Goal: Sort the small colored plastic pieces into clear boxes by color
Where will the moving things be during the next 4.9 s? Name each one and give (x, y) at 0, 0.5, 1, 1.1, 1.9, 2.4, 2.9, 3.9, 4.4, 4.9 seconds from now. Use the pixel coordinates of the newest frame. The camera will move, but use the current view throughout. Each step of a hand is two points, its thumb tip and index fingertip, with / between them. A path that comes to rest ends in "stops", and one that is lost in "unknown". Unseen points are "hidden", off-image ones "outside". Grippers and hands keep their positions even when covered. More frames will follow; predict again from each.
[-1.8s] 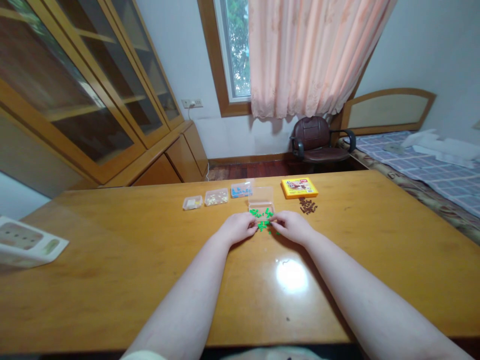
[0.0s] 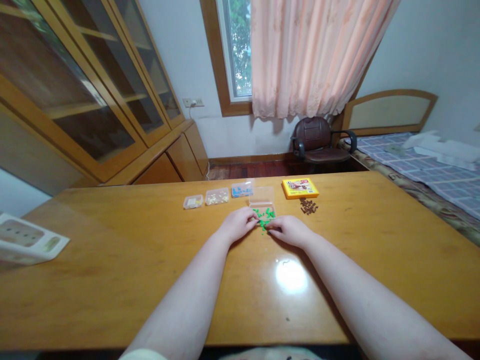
left hand: (256, 221)/(257, 221) (253, 225)/(254, 224) (252, 229)/(252, 230) (253, 230)/(252, 231) (257, 215)/(258, 208) (264, 230)/(268, 226) (266, 232)/(271, 229) (264, 231)/(270, 229) (262, 226)/(266, 225) (260, 227)/(265, 224)
right hand: (270, 232)/(264, 230) (271, 230)/(269, 232) (272, 230)/(271, 231) (272, 231)/(271, 232) (276, 220)/(273, 219) (281, 233)/(279, 235) (276, 216)/(273, 214) (275, 221)/(274, 222) (299, 197)/(293, 200) (298, 203)/(297, 204)

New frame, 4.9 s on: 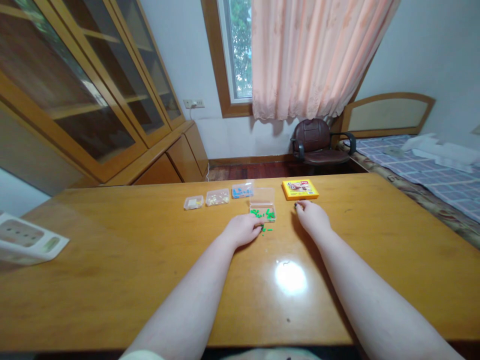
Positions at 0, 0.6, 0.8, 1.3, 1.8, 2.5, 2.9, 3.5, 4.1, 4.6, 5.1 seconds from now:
left hand: (261, 228)/(265, 225) (260, 230)/(267, 226) (261, 229)/(266, 227) (261, 231)/(264, 229) (262, 231)/(264, 228) (258, 217)/(259, 215) (258, 228)/(260, 228) (256, 227)/(257, 228) (259, 226)/(257, 228) (258, 227)/(259, 226) (259, 231)/(259, 232)
right hand: (298, 204)/(297, 205) (287, 212)/(286, 213) (277, 214)/(273, 213) (273, 231)/(272, 233) (273, 220)/(272, 220) (270, 229)/(265, 229) (271, 233)/(266, 234) (273, 230)/(272, 232) (277, 212)/(276, 209) (267, 235)/(263, 236) (268, 233)/(267, 234)

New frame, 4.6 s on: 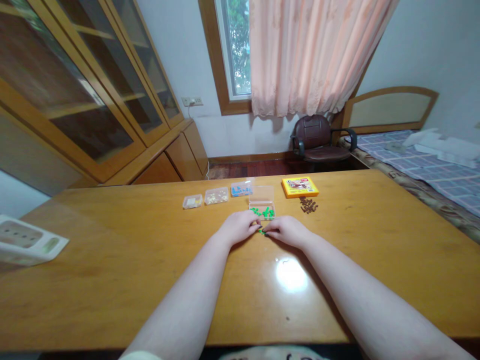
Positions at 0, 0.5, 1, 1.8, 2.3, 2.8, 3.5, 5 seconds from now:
bunch of small green pieces: (263, 231) (263, 232) (262, 213) (262, 213) (262, 213) (262, 213) (262, 213) (267, 212)
left hand: (257, 226)/(259, 225) (259, 230)/(259, 230) (251, 219)/(250, 219) (245, 220)/(244, 223) (251, 211)/(250, 206) (262, 233)/(262, 234) (248, 208)/(247, 197) (261, 222)/(254, 204)
right hand: (267, 234)/(262, 234) (268, 231)/(267, 232) (267, 233)/(265, 234) (268, 232)/(266, 234) (268, 231)/(267, 233) (275, 212)/(273, 210) (276, 214)/(271, 208) (272, 216)/(277, 201)

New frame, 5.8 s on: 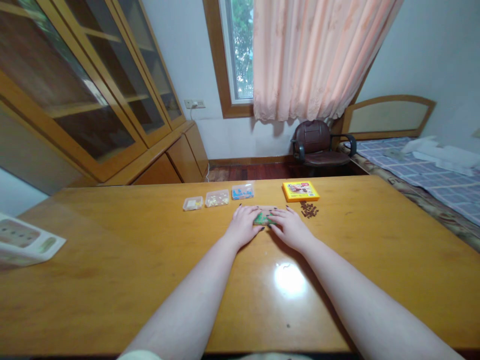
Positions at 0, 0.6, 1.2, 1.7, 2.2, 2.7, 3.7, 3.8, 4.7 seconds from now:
clear plastic box with hinged lid: (264, 215) (265, 213) (265, 211) (270, 206) (270, 194) (266, 191) stops
yellow plastic box with picture lid: (301, 191) (301, 191) (301, 191) (301, 191) (301, 191) (300, 192) (300, 211) (291, 213) (263, 212)
pile of small brown pieces: (309, 210) (309, 210) (309, 210) (309, 210) (309, 210) hidden hidden hidden (283, 235)
bunch of small green pieces: (263, 219) (264, 216) (264, 216) (267, 207) (265, 196) stops
left hand: (262, 227)/(263, 212) (264, 232)/(264, 209) (264, 233)/(263, 209) (266, 232)/(261, 207) (262, 225)/(256, 203) (263, 227)/(256, 204) stops
right hand: (272, 225)/(266, 219) (270, 230)/(264, 214) (267, 233)/(265, 213) (270, 226)/(271, 208) (264, 215)/(267, 197) (292, 197)/(292, 188) (294, 216)/(295, 204) (285, 220)/(285, 208) (289, 230)/(299, 218)

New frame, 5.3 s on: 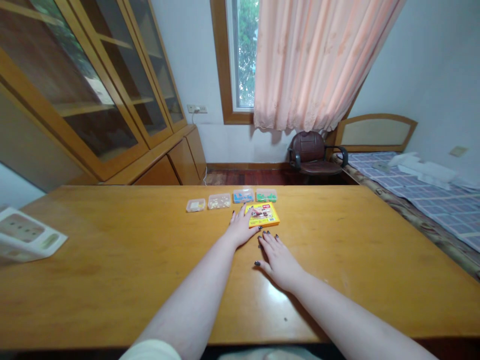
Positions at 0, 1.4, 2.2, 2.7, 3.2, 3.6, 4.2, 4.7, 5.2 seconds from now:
pile of small brown pieces: (269, 246) (275, 254) stops
left hand: (260, 228)/(256, 211) (258, 220)/(255, 203) (257, 230)/(259, 231) (257, 236)/(257, 236) (259, 235)/(260, 237) (257, 226)/(259, 226) (257, 244)/(257, 244) (258, 230)/(259, 229) (261, 239)/(259, 241)
right hand: (257, 262)/(259, 239) (279, 212)/(278, 206) (281, 211)/(281, 205) (269, 239)/(264, 239) (266, 243)/(266, 245) (268, 240)/(267, 243) (270, 236)/(268, 238) (272, 244)/(266, 243) (272, 244)/(267, 246)

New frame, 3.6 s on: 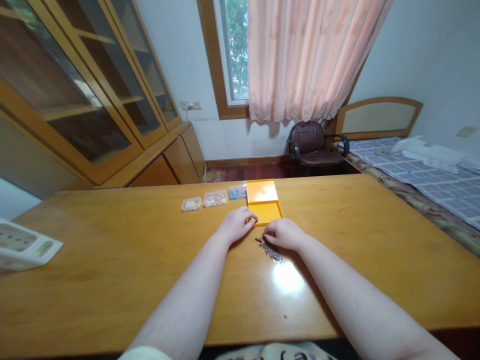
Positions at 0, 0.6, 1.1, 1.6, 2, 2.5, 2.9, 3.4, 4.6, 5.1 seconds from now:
left hand: (254, 222)/(256, 221) (255, 240)/(255, 240) (255, 226)/(257, 225) (259, 235)/(258, 237) (253, 217)/(256, 215) (260, 243)/(258, 242) (257, 241)/(257, 242) (258, 240)/(258, 242) (259, 234)/(262, 232) (264, 237)/(267, 237)
right hand: (267, 235)/(266, 239) (268, 232)/(266, 234) (271, 240)/(265, 239) (270, 240)/(266, 242) (272, 239)/(262, 237) (271, 238)/(267, 240) (270, 235)/(268, 237) (268, 237)/(267, 238) (271, 222)/(271, 225) (275, 234)/(273, 234)

